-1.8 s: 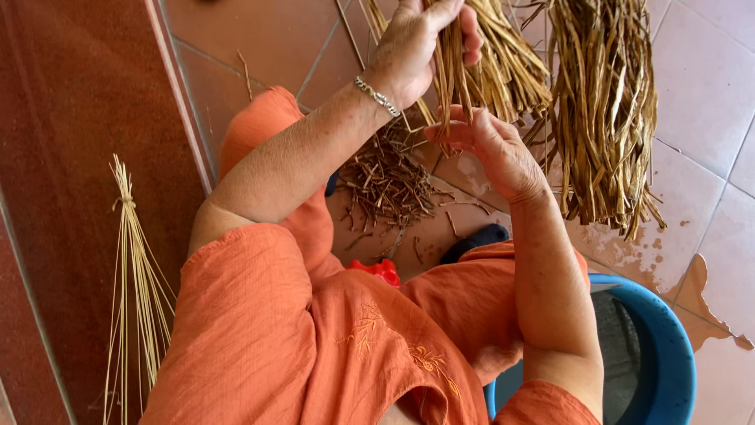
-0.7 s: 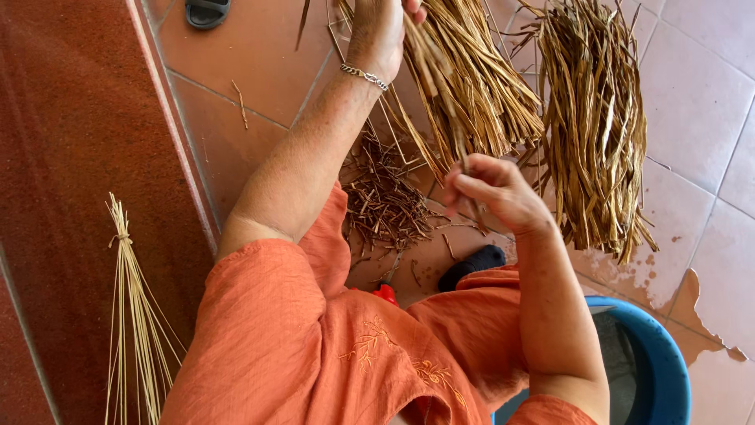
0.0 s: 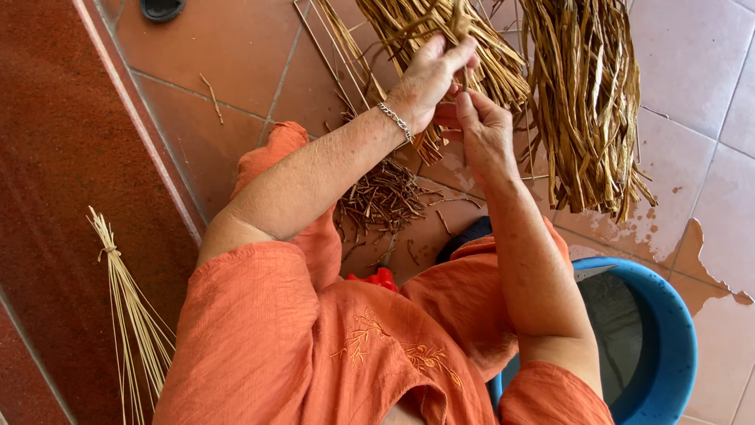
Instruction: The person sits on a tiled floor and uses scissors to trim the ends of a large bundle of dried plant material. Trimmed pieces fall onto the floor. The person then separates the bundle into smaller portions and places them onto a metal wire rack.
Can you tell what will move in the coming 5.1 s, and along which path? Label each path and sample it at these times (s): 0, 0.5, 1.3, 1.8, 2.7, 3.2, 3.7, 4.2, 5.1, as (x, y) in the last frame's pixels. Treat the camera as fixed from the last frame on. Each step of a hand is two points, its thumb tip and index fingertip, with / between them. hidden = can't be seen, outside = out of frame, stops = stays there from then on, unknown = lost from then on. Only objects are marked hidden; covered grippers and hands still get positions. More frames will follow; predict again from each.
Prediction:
small handful of dried stalks: (460, 59) (443, 66) (372, 100) (402, 72) (376, 80) hidden hidden hidden hidden
trimmed bundle of golden dried stalks: (454, 47) (454, 47) (454, 47) (454, 47) (454, 47) (444, 12) (395, 17) (376, 29) (369, 17)
metal wire rack: (395, 65) (395, 65) (395, 65) (395, 65) (395, 65) (406, 44) (374, 31) (360, 31) (355, 12)
left hand: (471, 42)/(472, 47) (449, 20)/(455, 21) (319, 23)/(316, 24) (347, 27)/(346, 12) (411, 107)/(402, 105) (353, 135)/(352, 148) (291, 80)/(293, 93) (275, 71)/(279, 83) (321, 14)/(329, 20)
right hand: (463, 94)/(445, 93) (469, 88)/(433, 106) (450, 186)/(450, 191) (433, 130)/(444, 130) (482, 134)/(486, 137) (482, 66)/(492, 67) (456, 60)/(455, 58) (412, 77)/(422, 65) (642, 139)/(640, 135)

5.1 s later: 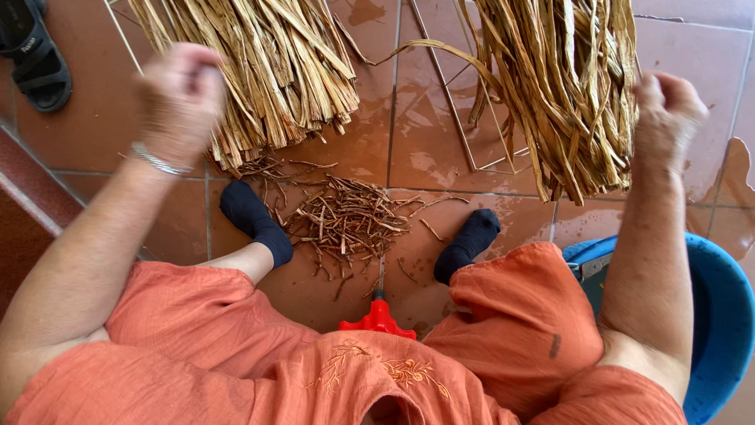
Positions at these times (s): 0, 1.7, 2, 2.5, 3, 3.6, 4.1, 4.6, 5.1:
ragged bundle of darker dried stalks: (566, 83) (589, 77) (574, 66) (544, 78) (462, 58) (441, 22) stops
metal wire rack: (525, 83) (525, 83) (525, 83) (536, 69) (469, 47) hidden hidden (442, 26) (442, 26)
black-handled scissors: (587, 270) (587, 270) (587, 270) (587, 270) (587, 270) (587, 270) (560, 264) (589, 290) (603, 258)
left hand: (199, 62)/(212, 66) (489, 22)/(480, 17) (486, 111)/(474, 102) (456, 114)/(457, 82) (377, 75)/(377, 52) (378, 116)/(378, 86) (370, 123)/(377, 81) (434, 122)/(448, 98) (529, 82)/(509, 67)
right hand: (648, 81)/(645, 75) (506, 65)/(524, 46) (526, 62)/(535, 50) (638, 93)/(626, 102) (527, 94)/(522, 95) (619, 182)/(608, 181) (524, 267)/(548, 273) (581, 289)/(596, 279) (577, 303)/(564, 259)

